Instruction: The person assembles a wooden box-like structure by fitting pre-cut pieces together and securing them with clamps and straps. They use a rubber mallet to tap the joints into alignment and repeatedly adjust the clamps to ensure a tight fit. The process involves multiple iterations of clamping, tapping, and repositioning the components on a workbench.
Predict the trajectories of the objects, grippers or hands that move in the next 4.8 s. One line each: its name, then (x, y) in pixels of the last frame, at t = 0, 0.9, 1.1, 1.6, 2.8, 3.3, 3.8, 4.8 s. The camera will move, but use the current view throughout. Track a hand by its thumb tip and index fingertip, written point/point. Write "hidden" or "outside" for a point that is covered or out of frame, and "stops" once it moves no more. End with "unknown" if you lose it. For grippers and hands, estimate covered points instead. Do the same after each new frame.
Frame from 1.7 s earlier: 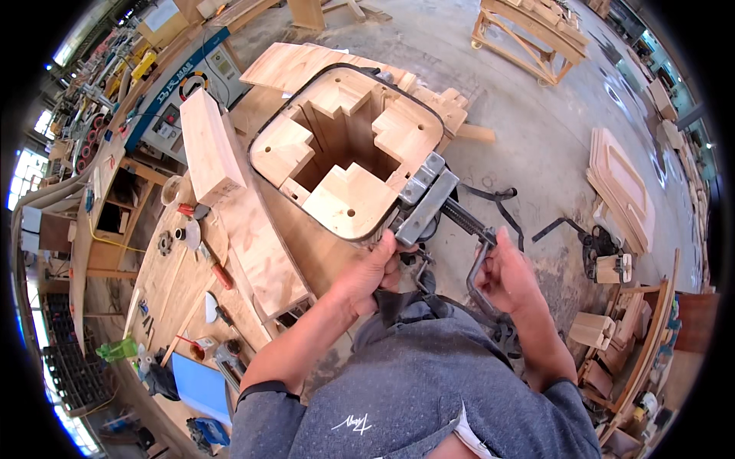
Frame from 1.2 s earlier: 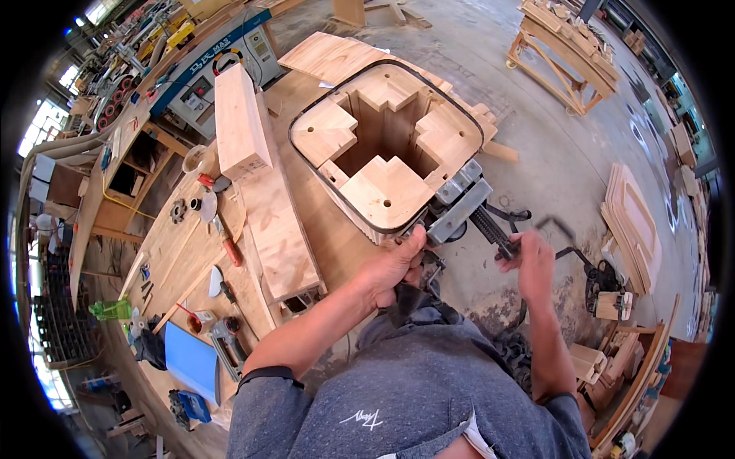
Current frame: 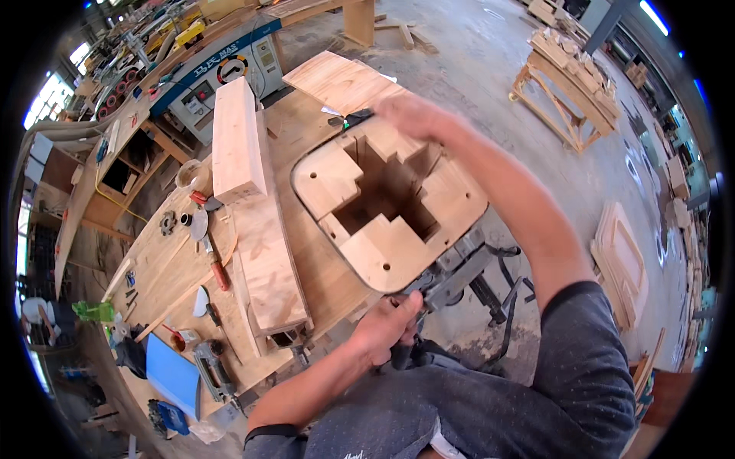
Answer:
hollow fluted wooden box assembly: (388, 201) (386, 198) (386, 198) (386, 198) (386, 198) (385, 190) (384, 189) (376, 215)
metal crank band clamp with black strap: (457, 274) (452, 271) (451, 271) (450, 269) (456, 273) (467, 270) (465, 268) (496, 319)
left hand: (420, 289)/(416, 312) (411, 286)/(413, 312) (407, 285)/(426, 307) (406, 284)/(422, 308) (422, 335)/(401, 299) (449, 306)/(455, 235) (448, 307)/(453, 236) (461, 278)/(465, 243)
right hand: (373, 91)/(377, 95) (416, 82)/(411, 83) (491, 259)/(502, 199) (493, 313)/(505, 293) (527, 279)/(500, 302) (501, 314)/(524, 285) (487, 318)/(497, 282) (488, 334)/(491, 328)

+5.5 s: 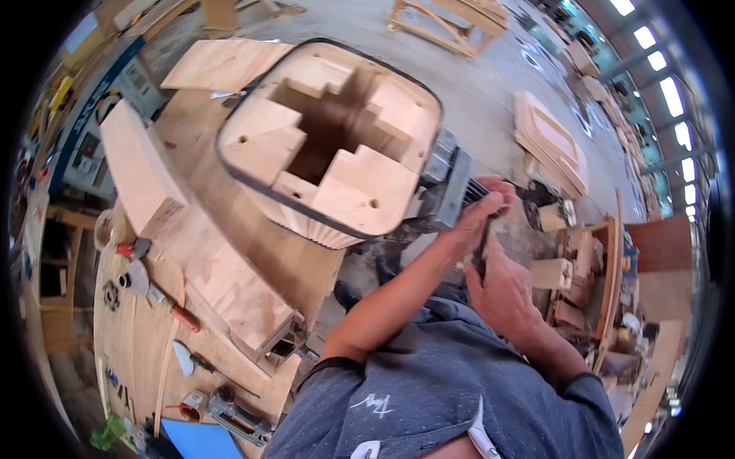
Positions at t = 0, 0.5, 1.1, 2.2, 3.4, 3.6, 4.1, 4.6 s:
hollow fluted wooden box assembly: (330, 140) (328, 155) (327, 156) (324, 149) (338, 138) stops
metal crank band clamp with black strap: (451, 186) (456, 192) (463, 192) (439, 202) (460, 186) (474, 187) (498, 178) (513, 186)
left hand: (499, 200)/(503, 188) (512, 203)/(516, 202) (506, 207)/(510, 204) (496, 228)/(478, 245) (487, 252)/(485, 246) (525, 244)/(509, 238) (464, 226)/(463, 220) (479, 207)/(484, 202)
right hand: (473, 270)/(494, 232) (480, 258)/(497, 227) (524, 233)/(515, 220) (435, 205)/(436, 217) (471, 154)/(450, 147) (441, 180)/(430, 180) (510, 231)/(504, 210) (506, 236)/(491, 216)

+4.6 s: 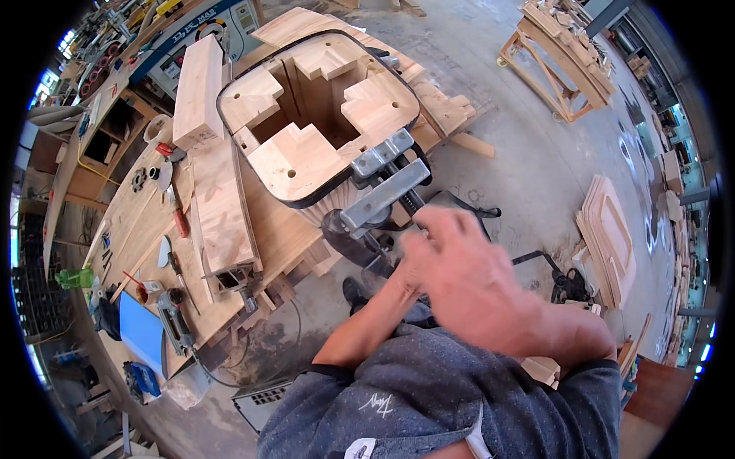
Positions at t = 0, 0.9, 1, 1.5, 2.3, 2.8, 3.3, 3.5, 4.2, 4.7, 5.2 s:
hollow fluted wooden box assembly: (318, 120) (307, 119) (307, 119) (306, 118) (317, 116) (315, 117) (314, 121) (320, 113) (307, 110) (310, 111) (311, 120)
amber rubber mallet with wooden handle: (411, 92) (411, 92) (411, 92) (392, 82) outside outside (304, 32) (306, 35) outside outside (441, 87)
left hand: (443, 240)/(457, 239) (425, 276)/(425, 275) (385, 283)/(385, 282) (250, 147)/(240, 146) (252, 139)/(250, 138) (253, 134)/(251, 136) (248, 132)/(246, 131) (266, 149)/(244, 137) (287, 158)/(247, 154) (260, 154)/(242, 148) (256, 157)/(241, 147)
right hand: (426, 271)/(419, 242) (431, 187)/(440, 209) (440, 145)/(442, 147) (417, 122)/(419, 118) outside outside (364, 47)/(365, 33) (371, 51)/(374, 40) outside (419, 16)/(406, 1) (491, 142)/(495, 125)

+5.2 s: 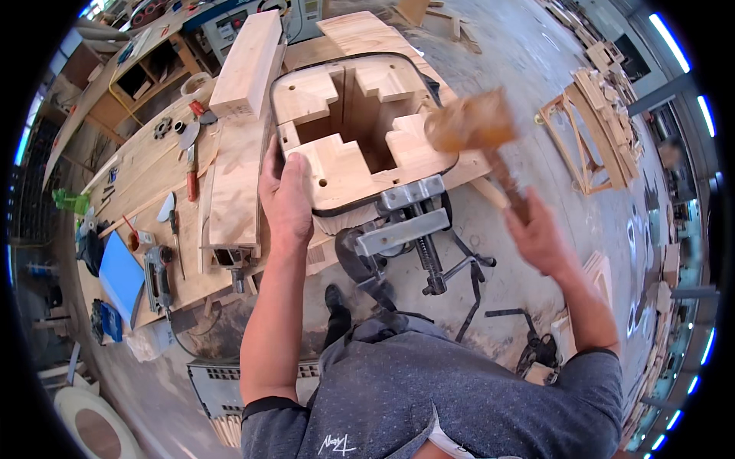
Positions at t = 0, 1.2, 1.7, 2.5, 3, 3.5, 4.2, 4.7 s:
hollow fluted wooden box assembly: (355, 134) (365, 130) (370, 127) (362, 140) (347, 145) (322, 162) (325, 180) (322, 173)
metal crank band clamp with black strap: (403, 227) (403, 227) (403, 227) (404, 234) (423, 233) (434, 209) (429, 224) (429, 224)
amber rubber mallet with wooden handle: (488, 149) (640, 58) (321, 52) (501, 215) (531, 243) (542, 177) (368, 349) (412, 383)
left hand: (294, 154)/(281, 137) (256, 163)/(286, 131) (262, 165)/(292, 133) (301, 85)/(312, 79) (290, 100)/(299, 92) (253, 138)/(253, 115) (287, 188)/(307, 122) (272, 187)/(302, 121)
right hand: (514, 212)/(522, 196) (549, 139)/(531, 78) (433, 96)/(427, 60) (450, 292)/(468, 252) (466, 262)/(480, 255) (486, 208)/(494, 205) (386, 351)/(380, 330) (420, 381)/(409, 363)

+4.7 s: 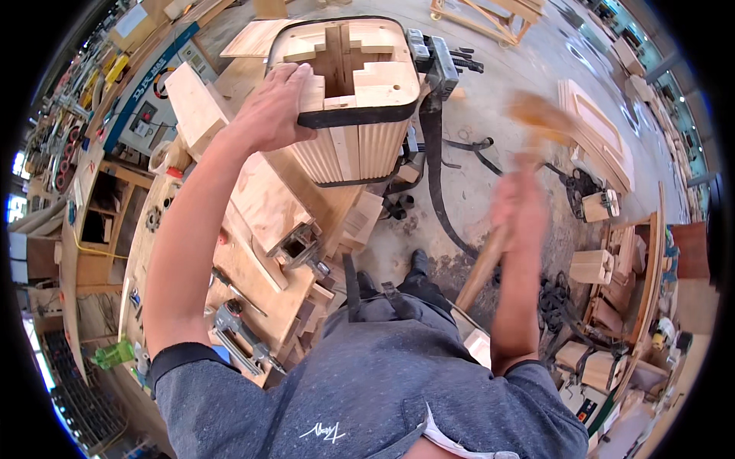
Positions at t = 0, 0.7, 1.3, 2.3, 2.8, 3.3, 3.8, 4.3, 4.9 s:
hollow fluted wooden box assembly: (345, 90) (350, 84) (354, 85) (349, 69) (363, 38) (374, 35) (345, 53) (337, 59) (345, 59)
amber rubber mallet with wooden handle: (531, 149) (574, 194) (445, 150) (273, 191) (277, 193) stops
left hand: (310, 129)/(305, 64) (306, 131)/(308, 63) (313, 131)/(312, 63) (289, 105)/(313, 44) (426, 112)/(443, 43) (424, 99)/(447, 44) (433, 101)/(444, 43) (436, 100)/(442, 42) (470, 97)/(486, 93)
right hand: (532, 168)/(512, 169) (574, 177)/(562, 174) (523, 182)/(511, 179) (325, 206)/(322, 200) (468, 99)/(466, 72) (466, 93)/(462, 94) (462, 110)/(467, 110) (468, 119)/(480, 130) (473, 125)/(475, 110)

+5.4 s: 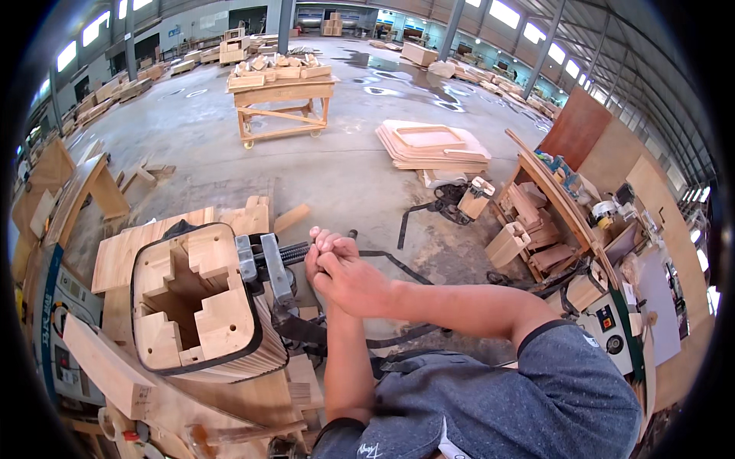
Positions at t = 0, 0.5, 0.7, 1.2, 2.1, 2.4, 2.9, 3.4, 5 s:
hollow fluted wooden box assembly: (203, 302) (208, 302) (207, 300) (203, 301) (196, 290) (202, 293) (197, 301) (214, 312) (248, 299)
metal crank band clamp with black strap: (273, 269) (269, 270) (269, 268) (268, 270) (268, 274) (276, 281) (272, 294) (311, 261) (332, 251)
left hand: (312, 248)/(310, 237) (306, 245)/(315, 235) (305, 243)/(314, 234) (310, 241)/(315, 227) (318, 245)/(327, 247) (324, 242)/(331, 244) (313, 270)/(314, 256) (320, 246)/(325, 227) (291, 382)/(289, 383)
right hand: (329, 286)/(327, 277) (327, 275)/(323, 264) (321, 262)/(320, 249) (320, 265)/(321, 258) (304, 240)/(311, 224) (294, 239)/(311, 228) (288, 247)/(288, 247) (309, 252)/(294, 241) (327, 211)/(320, 221)

